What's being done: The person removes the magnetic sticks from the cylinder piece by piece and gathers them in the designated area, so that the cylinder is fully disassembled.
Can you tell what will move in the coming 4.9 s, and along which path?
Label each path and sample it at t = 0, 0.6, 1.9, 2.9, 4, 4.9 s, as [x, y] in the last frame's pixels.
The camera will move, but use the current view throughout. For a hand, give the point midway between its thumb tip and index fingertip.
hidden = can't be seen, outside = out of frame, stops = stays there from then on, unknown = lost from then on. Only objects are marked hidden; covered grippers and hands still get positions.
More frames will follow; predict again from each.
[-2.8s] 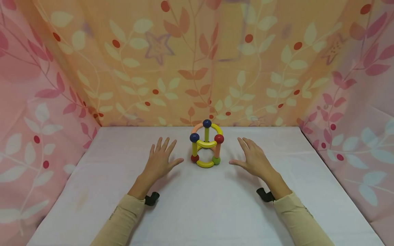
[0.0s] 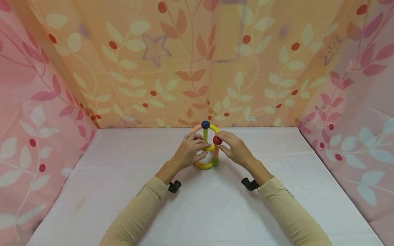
yellow curved magnetic stick: [207, 148] hidden [196, 152] [196, 152] [202, 155] [219, 163]
blue magnetic ball: [193, 139] [193, 139] [193, 139] [193, 139] [197, 145] [211, 153]
peach curved magnetic stick: [195, 129] [195, 129] [195, 129] [195, 129] [194, 134] [198, 147]
left hand: [209, 150] [208, 150] [187, 138] [193, 147] [198, 153] [211, 162]

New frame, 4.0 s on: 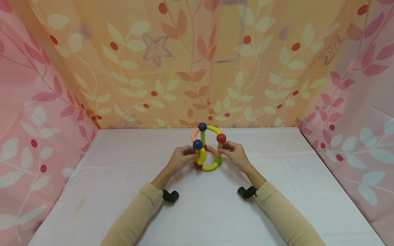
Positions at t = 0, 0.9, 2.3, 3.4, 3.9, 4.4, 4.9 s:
yellow curved magnetic stick: [203, 156] [219, 163] stops
blue magnetic ball: [198, 145] [211, 153] stops
peach curved magnetic stick: [195, 134] [199, 148] [200, 147] [197, 143] stops
left hand: [198, 153] [211, 162] [212, 162] [185, 142] [201, 142] [217, 152] [217, 154]
right hand: [218, 148] [220, 143] [221, 144] [229, 147] [221, 154] [218, 157] [217, 159]

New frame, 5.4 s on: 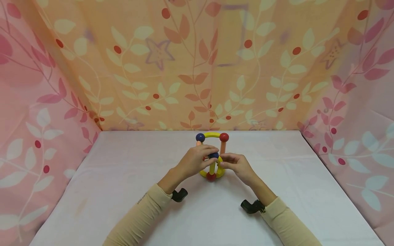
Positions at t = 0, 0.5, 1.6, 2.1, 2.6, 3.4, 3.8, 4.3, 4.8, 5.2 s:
yellow curved magnetic stick: [220, 163] [222, 160] [239, 148] [245, 139] [247, 135] [247, 141] [248, 143] stops
right hand: [218, 161] [219, 158] [237, 145] [243, 137] [247, 135] [248, 142] [248, 144] [245, 141] [236, 146] [224, 152]

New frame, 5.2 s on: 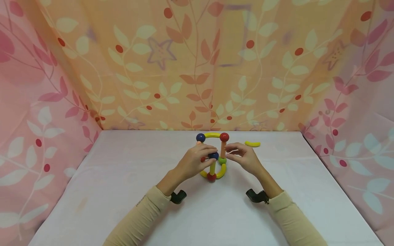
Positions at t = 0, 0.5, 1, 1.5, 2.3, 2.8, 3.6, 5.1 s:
peach curved magnetic stick: [199, 143] [199, 143] [199, 143] [201, 150] [202, 150] [201, 150] [200, 152] [198, 149]
left hand: [216, 158] [209, 154] [195, 147] [197, 148] [200, 148] [200, 148] [200, 149] [200, 151]
right hand: [225, 152] [214, 155] stops

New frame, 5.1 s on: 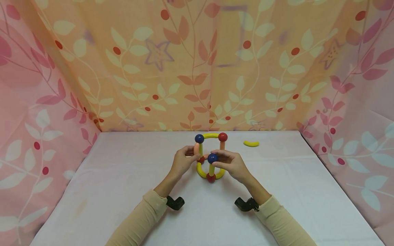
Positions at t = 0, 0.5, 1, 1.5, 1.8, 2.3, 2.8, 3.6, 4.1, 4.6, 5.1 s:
blue magnetic ball: [212, 159] [212, 159] [212, 159] [212, 159] [213, 158] [213, 158] [214, 158] [215, 156] [221, 153] [236, 143] [236, 135]
left hand: [198, 152] [197, 154] [195, 164] [208, 168] [213, 167] stops
right hand: [211, 159] [212, 159] [212, 159] [212, 158] [212, 158] [212, 158] [211, 159] [213, 156] [220, 153] [235, 144] [232, 133]

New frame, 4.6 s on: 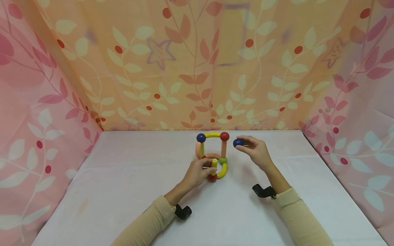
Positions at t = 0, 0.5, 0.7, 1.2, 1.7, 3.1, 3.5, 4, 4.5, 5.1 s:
blue magnetic ball: [238, 143] [238, 134] [234, 132] [230, 132] hidden hidden hidden hidden hidden hidden
left hand: [216, 167] [216, 167] [216, 167] [216, 167] [216, 168] [216, 167] [215, 169] [213, 172] [213, 177] [213, 179]
right hand: [236, 143] [234, 132] [231, 132] [227, 133] [224, 135] [229, 155] [217, 162] [212, 165] stops

